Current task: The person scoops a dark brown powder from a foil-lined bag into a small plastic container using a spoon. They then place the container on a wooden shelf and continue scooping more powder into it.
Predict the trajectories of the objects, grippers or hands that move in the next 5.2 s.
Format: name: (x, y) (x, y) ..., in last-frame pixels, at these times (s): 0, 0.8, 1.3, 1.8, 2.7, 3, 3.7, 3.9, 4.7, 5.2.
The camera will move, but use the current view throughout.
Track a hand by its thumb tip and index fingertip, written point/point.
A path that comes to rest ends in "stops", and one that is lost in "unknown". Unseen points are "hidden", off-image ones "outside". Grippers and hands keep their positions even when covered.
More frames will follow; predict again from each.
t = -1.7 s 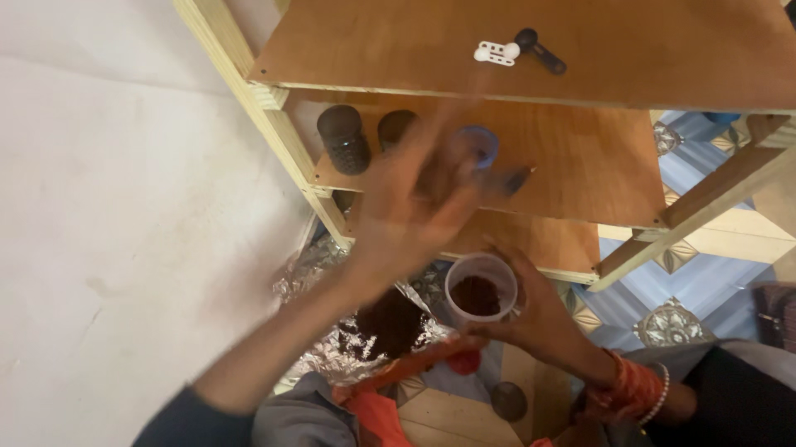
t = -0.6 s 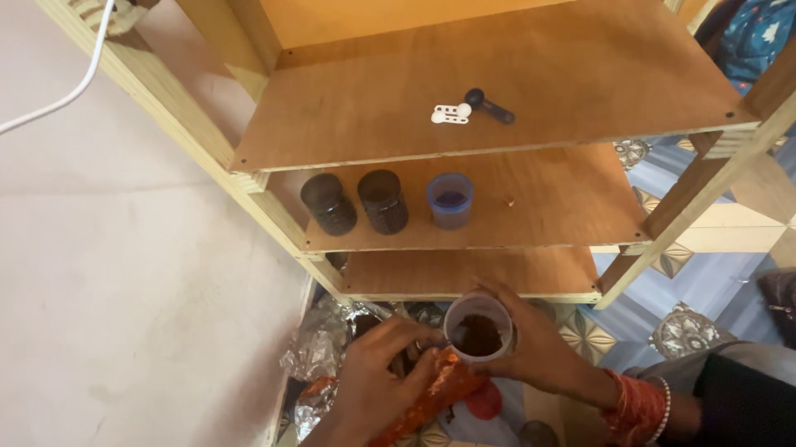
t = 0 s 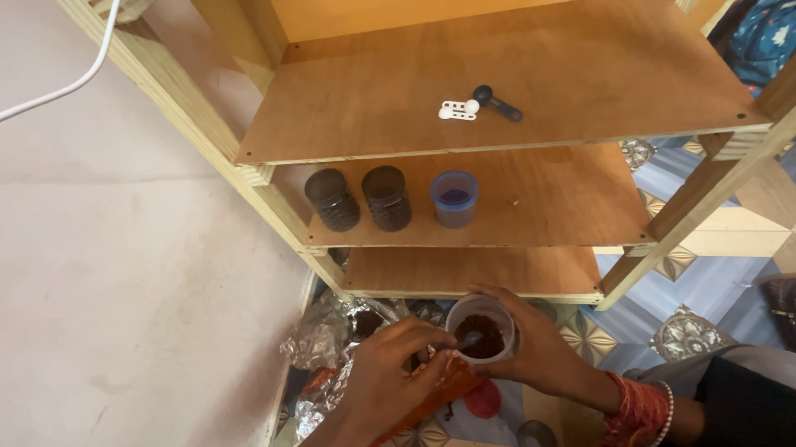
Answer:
clear plastic container of brown powder: (480, 330) (478, 336) (478, 337) (478, 337) (475, 342) (474, 342) (475, 344) (475, 344) (486, 343) (487, 347)
dark gray measuring spoon: (465, 341) (465, 345) (466, 351) (471, 351) (468, 357) (467, 356) (468, 360) (467, 359) (482, 359) (477, 352)
left hand: (448, 356)/(449, 340) (448, 359)/(452, 342) (446, 362)/(447, 348) (449, 369)/(450, 351) (450, 374)/(450, 358) (451, 373)/(452, 357) (454, 376)/(455, 360) (454, 375)/(454, 359) (469, 381)/(467, 359) (461, 373)/(460, 350)
right hand: (473, 373)/(468, 283) (472, 380)/(467, 292) (473, 380)/(465, 293) (474, 382)/(466, 292) (471, 387)/(463, 298) (472, 385)/(463, 298) (469, 384)/(461, 298) (470, 388)/(461, 298) (480, 384)/(472, 302) (476, 391)/(469, 301)

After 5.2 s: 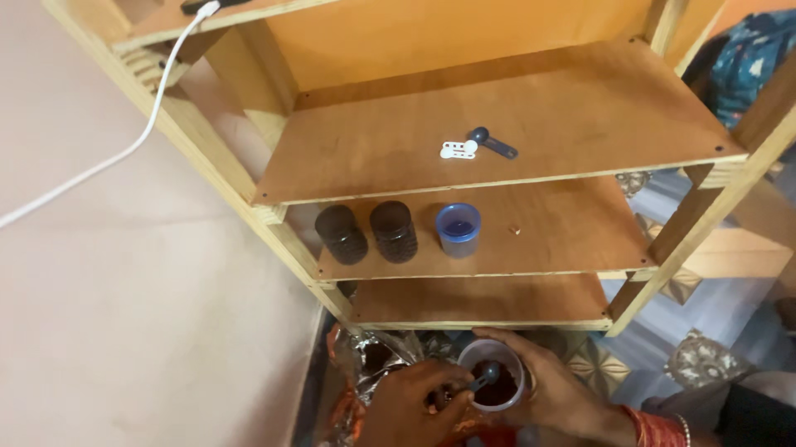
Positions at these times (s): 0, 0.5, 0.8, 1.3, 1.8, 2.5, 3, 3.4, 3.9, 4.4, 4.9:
clear plastic container of brown powder: (491, 375) (485, 379) (488, 382) (488, 385) (483, 388) (484, 390) (485, 391) (484, 390) (484, 388) (487, 387) (493, 385)
dark gray measuring spoon: (481, 380) (474, 381) (473, 381) (477, 383) (475, 385) (468, 398) (461, 403) (462, 398) (463, 397) (465, 394) (469, 393)
right hand: (483, 420)/(472, 329) (484, 425)/(468, 335) (487, 429)/(468, 335) (482, 430)/(465, 339) (482, 429)/(466, 344) (481, 427)/(464, 343) (485, 429)/(467, 345) (484, 431)/(467, 345) (486, 433)/(466, 342) (488, 425)/(470, 344) (493, 423)/(475, 342)

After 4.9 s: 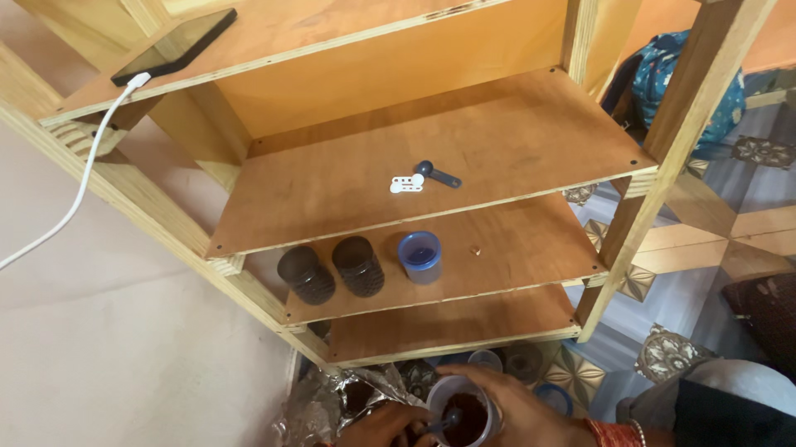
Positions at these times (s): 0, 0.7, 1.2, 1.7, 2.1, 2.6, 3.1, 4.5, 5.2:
clear plastic container of brown powder: (460, 411) (461, 412) (459, 411) (459, 413) (457, 412) (456, 411) (457, 414) outside outside
left hand: (430, 441)/(427, 417) (431, 442)/(429, 418) (430, 442)/(428, 417) (431, 439)/(431, 419) (429, 440)/(431, 426) (429, 435)/(429, 419) (429, 433)/(428, 416) (352, 446)/outside (376, 446)/(374, 443)
right hand: outside/(441, 369) outside/(440, 368) outside/(439, 369) outside/(438, 370) outside/(436, 368) outside/(434, 367) outside/(436, 369) outside/(506, 432) (518, 440)/(495, 434)

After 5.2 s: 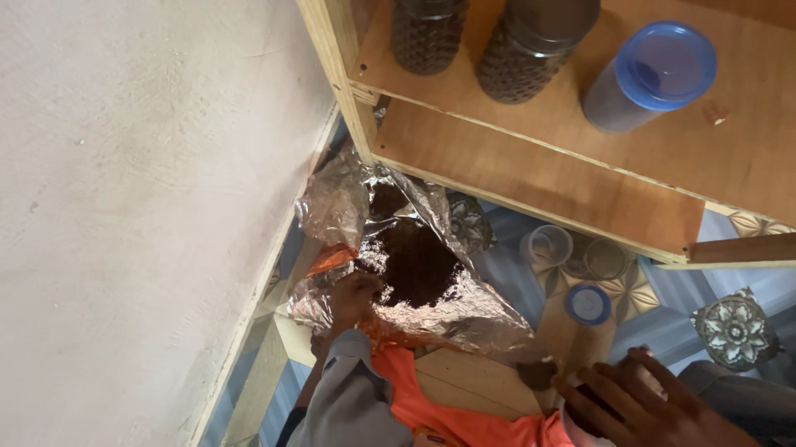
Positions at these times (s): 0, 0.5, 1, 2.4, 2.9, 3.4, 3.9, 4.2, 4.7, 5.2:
clear plastic container of brown powder: (585, 418) (583, 412) (595, 372) outside outside (629, 394) (614, 395) (611, 397) (601, 401) (600, 398)
left hand: (379, 284)/(377, 279) (364, 294)/(362, 287) (364, 297)/(361, 287) outside outside/(596, 443) (354, 259)/(354, 259) (353, 271)/(354, 270) (359, 289)/(362, 282) (360, 286)/(359, 278) (372, 294)/(370, 287)
right hand: (605, 413)/(578, 391) (602, 417)/(570, 394) (588, 403)/(590, 324) outside/(676, 377) outside/(693, 365) (628, 435)/(646, 331) (619, 374)/(610, 327) (620, 335)/(602, 350) (616, 350)/(591, 348) (631, 380)/(604, 353)

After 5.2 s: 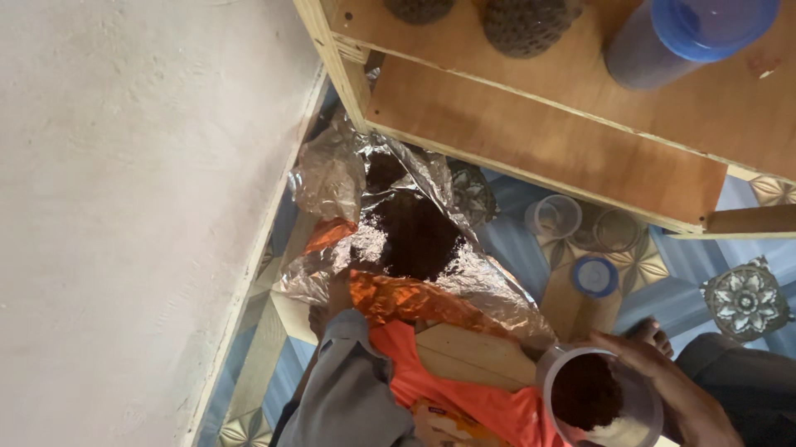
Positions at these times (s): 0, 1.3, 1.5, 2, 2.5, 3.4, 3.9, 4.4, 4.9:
clear plastic container of brown powder: (598, 396) (591, 398) (588, 395) (587, 397) (597, 395) (591, 399) (585, 411) outside outside
dark gray measuring spoon: hidden hidden hidden hidden hidden (385, 282) (350, 286) (485, 443) outside
left hand: (360, 279)/(358, 271) (350, 275)/(347, 279) (353, 269)/(350, 271) (365, 283)/(364, 273) (354, 302)/(353, 298) (372, 279)/(374, 272) (326, 292)/(333, 283) (434, 443)/(436, 402) outside
right hand: (634, 379)/(604, 348) (622, 386)/(593, 348) (628, 391)/(587, 346) (625, 387)/(591, 351) (627, 378)/(596, 348) (616, 393)/(601, 343) outside/(593, 346) outside/(647, 410) outside

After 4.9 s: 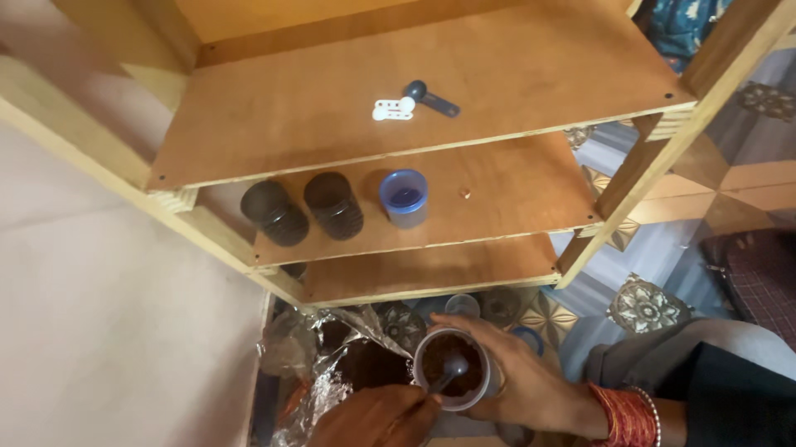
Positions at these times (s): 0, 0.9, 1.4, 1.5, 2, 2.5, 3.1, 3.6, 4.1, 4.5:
clear plastic container of brown powder: (453, 368) (464, 385) (469, 385) (473, 383) (470, 376) (460, 372) (472, 340) (495, 342) (488, 355) (490, 362)
dark gray measuring spoon: (446, 376) (464, 376) (467, 384) (470, 385) (474, 387) (465, 357) (354, 338) hidden hidden hidden
left hand: (427, 427)/(433, 405) (438, 409)/(448, 391) (448, 409)/(457, 399) (450, 403)/(454, 394) (454, 388)/(433, 376) (437, 397)/(438, 369) (339, 344)/(340, 332) (328, 365)/(328, 364) (366, 366)/(365, 363) (359, 389)/(360, 373)
right hand: (450, 406)/(436, 315) (465, 426)/(437, 339) (471, 421)/(441, 347) (474, 419)/(441, 343) (464, 412)/(444, 332) (463, 412)/(443, 324) (476, 386)/(469, 301) (499, 376)/(491, 312) (505, 387)/(478, 320) (511, 389)/(478, 326)

